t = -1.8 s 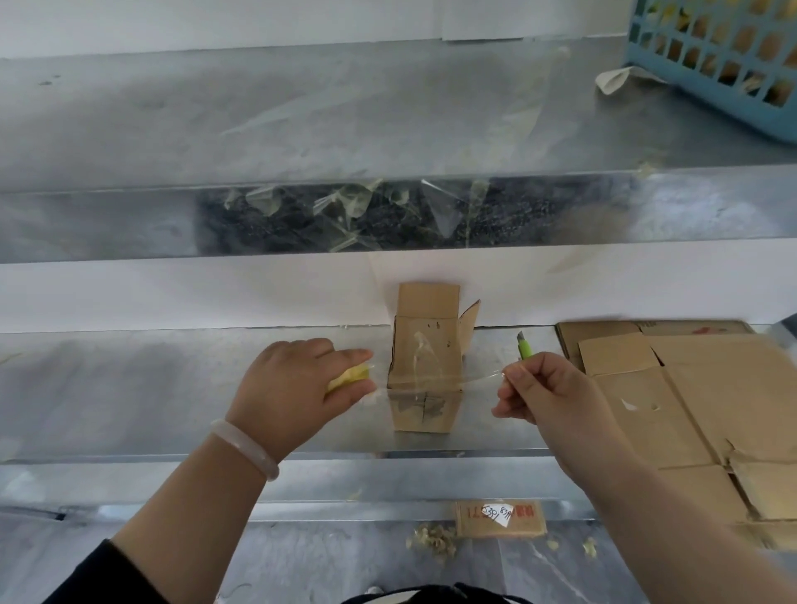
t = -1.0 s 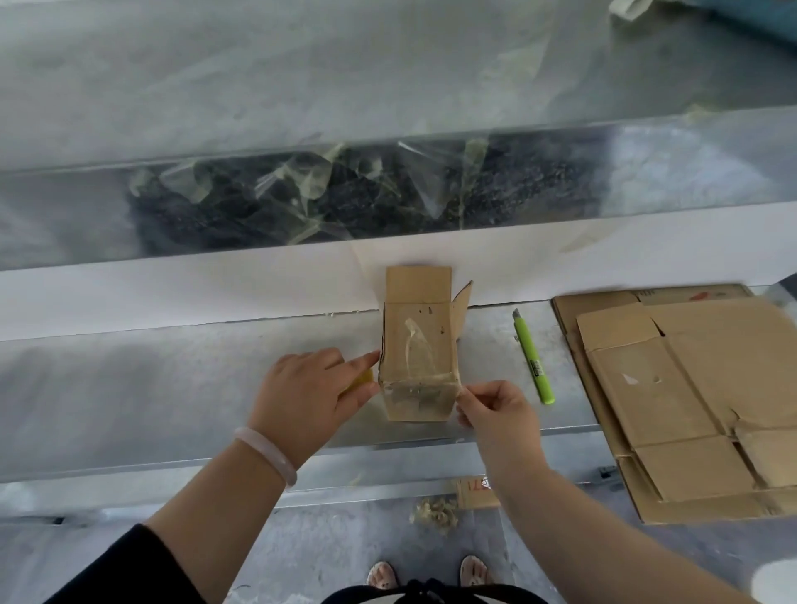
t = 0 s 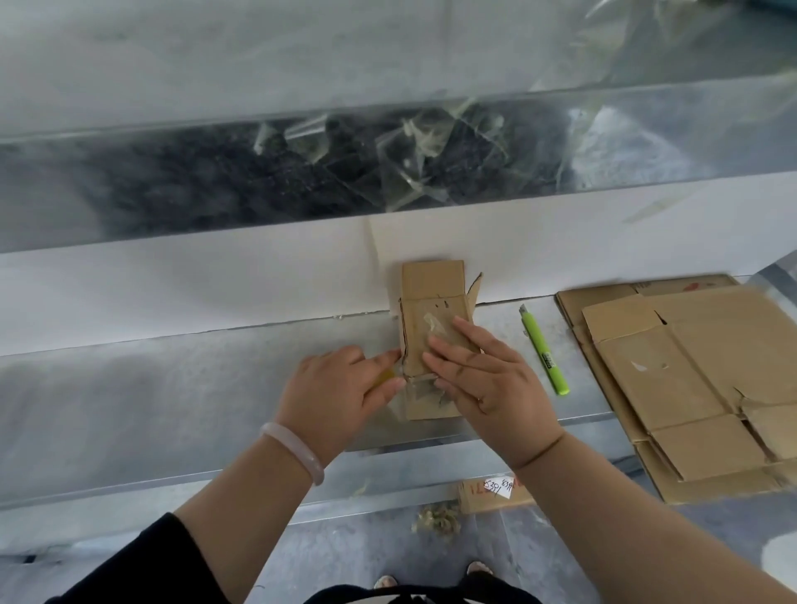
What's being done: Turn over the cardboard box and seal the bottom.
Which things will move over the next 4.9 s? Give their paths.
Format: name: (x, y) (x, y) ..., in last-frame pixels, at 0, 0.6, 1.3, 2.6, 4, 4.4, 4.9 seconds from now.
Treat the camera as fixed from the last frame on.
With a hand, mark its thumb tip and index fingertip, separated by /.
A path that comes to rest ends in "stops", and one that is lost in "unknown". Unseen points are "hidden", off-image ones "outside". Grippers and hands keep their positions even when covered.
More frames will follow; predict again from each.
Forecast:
yellow tape roll: (382, 377) (377, 381) (355, 393) (376, 398) (368, 415) (376, 422) (374, 419)
green utility knife: (545, 351) (545, 351) (545, 351) hidden (393, 401) (401, 400) (413, 399)
left hand: (403, 375)/(399, 353) (395, 378)/(399, 343) (388, 392)/(379, 350) (396, 383)/(398, 389) (383, 385)/(388, 392) (390, 381)/(395, 395) (387, 377)/(388, 393)
right hand: (439, 376)/(429, 352) (416, 369)/(404, 341) (416, 369)/(406, 340) (503, 331)/(503, 288) (419, 455)/(416, 404) (439, 461)/(428, 400) (447, 455)/(431, 384)

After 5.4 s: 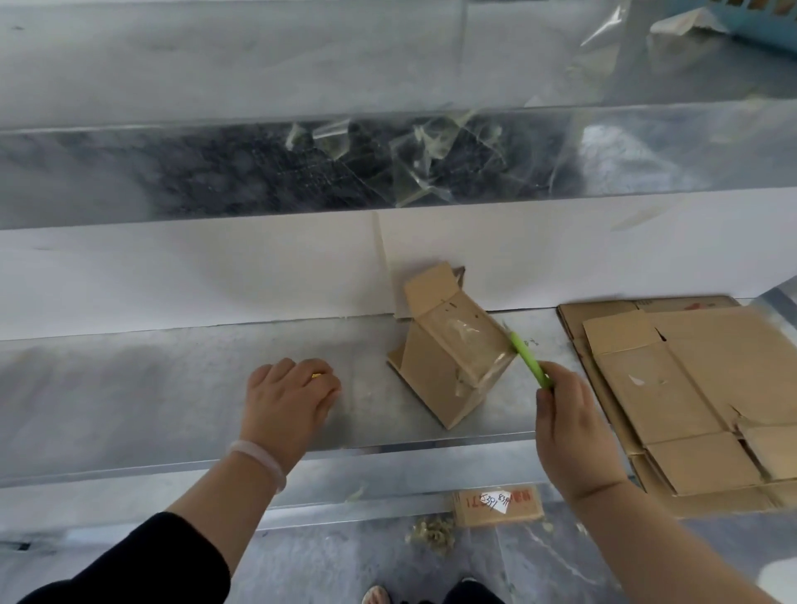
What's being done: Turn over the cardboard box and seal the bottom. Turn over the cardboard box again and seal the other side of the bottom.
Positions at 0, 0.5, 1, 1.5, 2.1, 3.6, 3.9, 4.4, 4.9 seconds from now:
small brown cardboard box: (451, 352) (451, 352) (442, 347) (438, 348) (438, 347) (446, 333) (447, 331) (416, 351) (413, 345)
yellow tape roll: (314, 379) (293, 396) stops
green utility knife: (530, 361) (531, 364) (555, 381) stops
left hand: (332, 382)/(330, 391) (324, 418)/(324, 422) (442, 365)/(396, 339) (412, 365)/(413, 336) (410, 359)/(432, 354) (390, 379)/(405, 365) (379, 367)/(416, 372) (395, 388)/(414, 384) (286, 458)/(293, 437)
right hand: (543, 392)/(537, 372) (551, 393)/(547, 362) (478, 364)/(462, 334) (465, 354)/(444, 344) (471, 353)/(443, 347) (479, 386)/(487, 337) (483, 375)/(504, 308) (442, 397)/(432, 349) (423, 413)/(423, 347)

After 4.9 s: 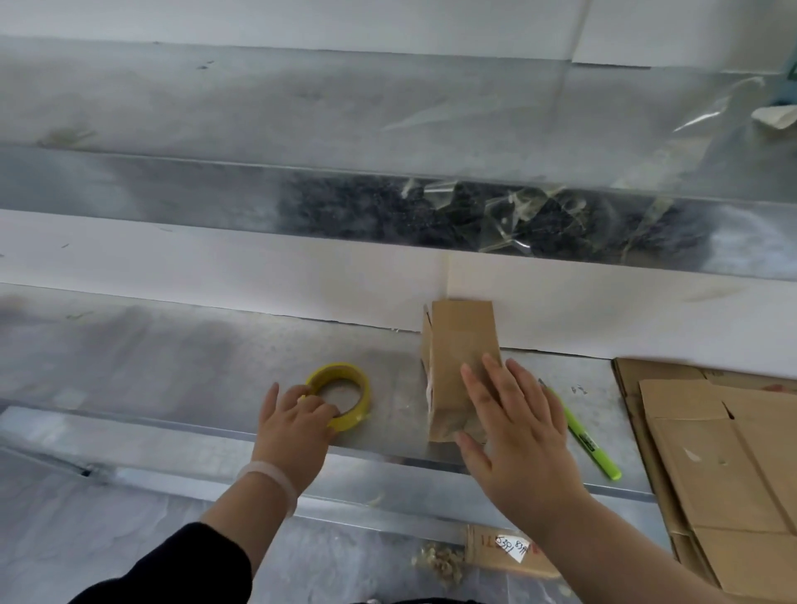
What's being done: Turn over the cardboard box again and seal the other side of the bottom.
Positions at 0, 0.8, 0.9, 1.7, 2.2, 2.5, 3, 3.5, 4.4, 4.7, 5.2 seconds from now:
yellow tape roll: (336, 397) (387, 357) (386, 351) (376, 362) (381, 381) (380, 401) (393, 407) (405, 409) (408, 404) stops
left hand: (323, 449)/(333, 431) (394, 385)/(398, 363) (396, 378)/(400, 358) (409, 364)/(380, 362) (411, 387)/(388, 372) (399, 402)/(392, 388) (421, 411)/(398, 397) (430, 409)/(405, 403) (430, 403)/(404, 401) stops
right hand: (460, 437)/(470, 373) (428, 361)/(433, 370) (422, 365)/(427, 361) (441, 351)/(442, 361) (506, 365)/(505, 371) (539, 389)/(535, 393) (536, 404)/(529, 410) (504, 400)/(507, 410) (496, 412)/(508, 373) (462, 400)/(456, 367) (450, 402)/(457, 362)

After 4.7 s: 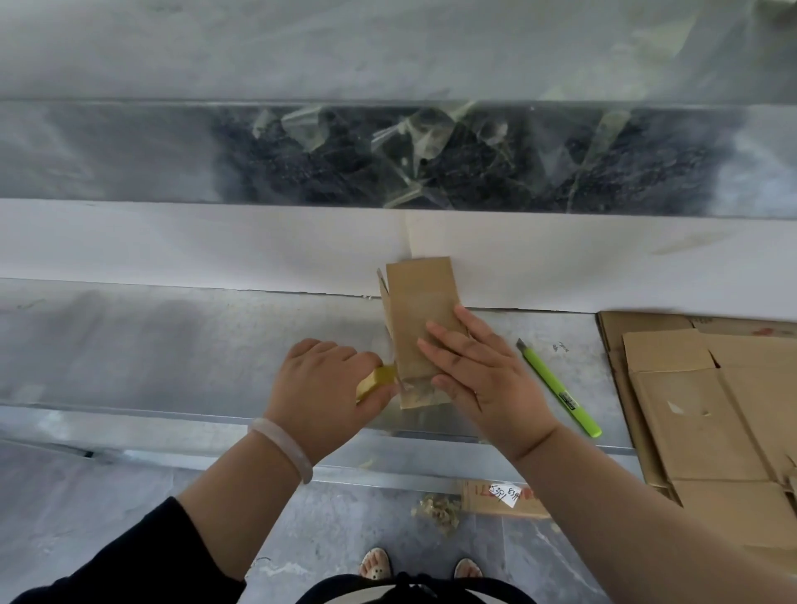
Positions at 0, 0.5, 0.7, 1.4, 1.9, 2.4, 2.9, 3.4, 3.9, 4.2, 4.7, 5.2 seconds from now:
yellow tape roll: (374, 381) (375, 377) (376, 380) (366, 382) (351, 378) (361, 389) (368, 393) (364, 388) (371, 392) (372, 393) (362, 388) (323, 358)
green utility knife: (560, 390) (560, 390) (560, 390) (560, 390) (560, 390) (560, 390) (533, 393) (410, 419) (397, 403) (401, 402) (408, 399) (542, 370)
left hand: (396, 379)/(371, 376) (396, 374)/(375, 371) (398, 375)/(374, 374) (382, 386)/(379, 343) (377, 387)/(368, 348) (377, 380)/(378, 377) (378, 383)/(383, 374) (376, 378)/(370, 383) (385, 380)/(381, 381) (387, 378)/(383, 383) (374, 371)/(367, 376) (338, 367)/(337, 375)
right hand: (430, 371)/(423, 336) (415, 375)/(424, 331) (407, 368)/(393, 336) (408, 365)/(398, 341) (404, 366)/(397, 341) (408, 371)/(399, 339) (542, 403)/(551, 393) (419, 441)/(403, 388) (401, 427)/(398, 367) (408, 428)/(403, 370) (419, 434)/(406, 379) (545, 395)/(537, 348)

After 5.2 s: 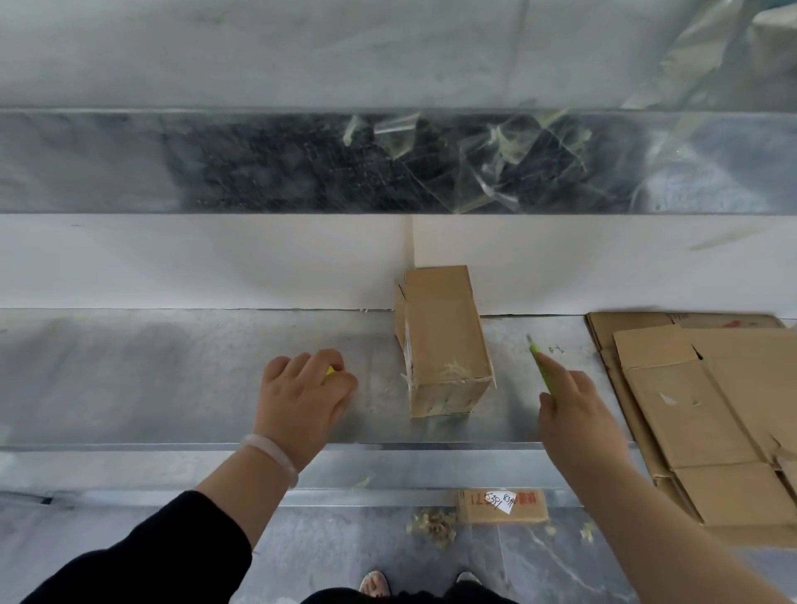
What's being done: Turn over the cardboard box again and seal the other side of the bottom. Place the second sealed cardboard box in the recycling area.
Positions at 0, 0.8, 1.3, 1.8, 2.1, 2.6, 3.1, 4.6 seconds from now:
small brown cardboard box: (445, 341) (442, 333) (446, 335) (444, 333) (451, 357) (440, 378) (467, 359) (442, 382)
yellow tape roll: (326, 374) (304, 387) stops
green utility knife: (544, 371) (542, 396) (542, 396) (542, 396) (542, 396) (542, 396) hidden hidden
left hand: (344, 382)/(343, 390) (434, 367)/(394, 331) (417, 353)/(419, 326) (416, 352)/(420, 329) (366, 351)/(390, 347) (377, 380)/(415, 389) (404, 386)/(392, 343) (398, 382)/(392, 334)
right hand: (549, 395)/(537, 350) (462, 365)/(480, 329) (486, 360)/(470, 337) (490, 353)/(462, 340) (484, 405)/(520, 347) (490, 361)/(500, 329) (531, 329)/(514, 344) (473, 343)/(496, 327)

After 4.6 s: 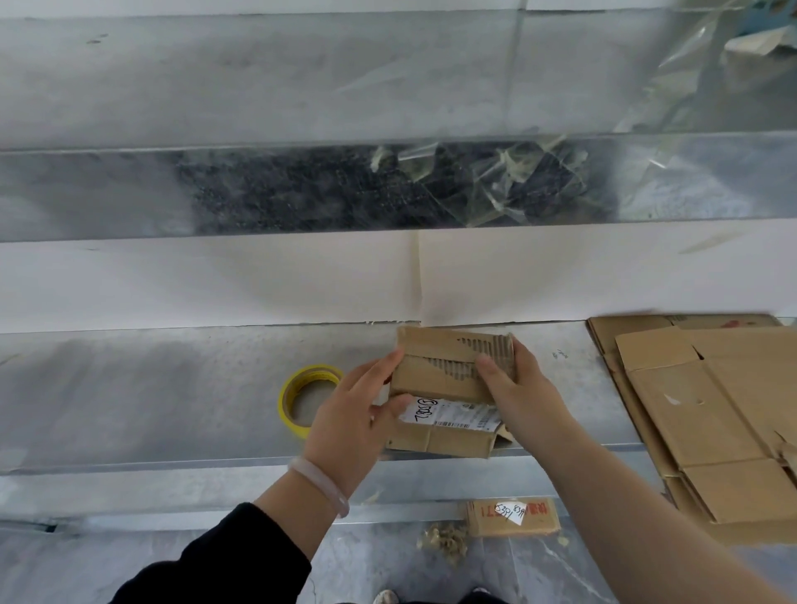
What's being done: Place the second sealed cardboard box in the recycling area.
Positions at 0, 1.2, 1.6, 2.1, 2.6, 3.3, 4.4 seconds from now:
small brown cardboard box: (451, 390) (461, 400) (461, 401) (463, 402) (461, 403) (458, 386) (448, 385)
left hand: (410, 391)/(401, 345) (447, 379)/(443, 336) (460, 366)/(450, 344) (437, 358)/(435, 332) (427, 353)/(407, 322) (428, 368)/(411, 330) (389, 368)/(388, 339)
right hand: (480, 351)/(501, 335) (475, 378)/(476, 329) (468, 365)/(465, 337) (488, 359)/(501, 328) (494, 353)/(496, 332) (505, 344)/(510, 343) (514, 375)/(495, 350)

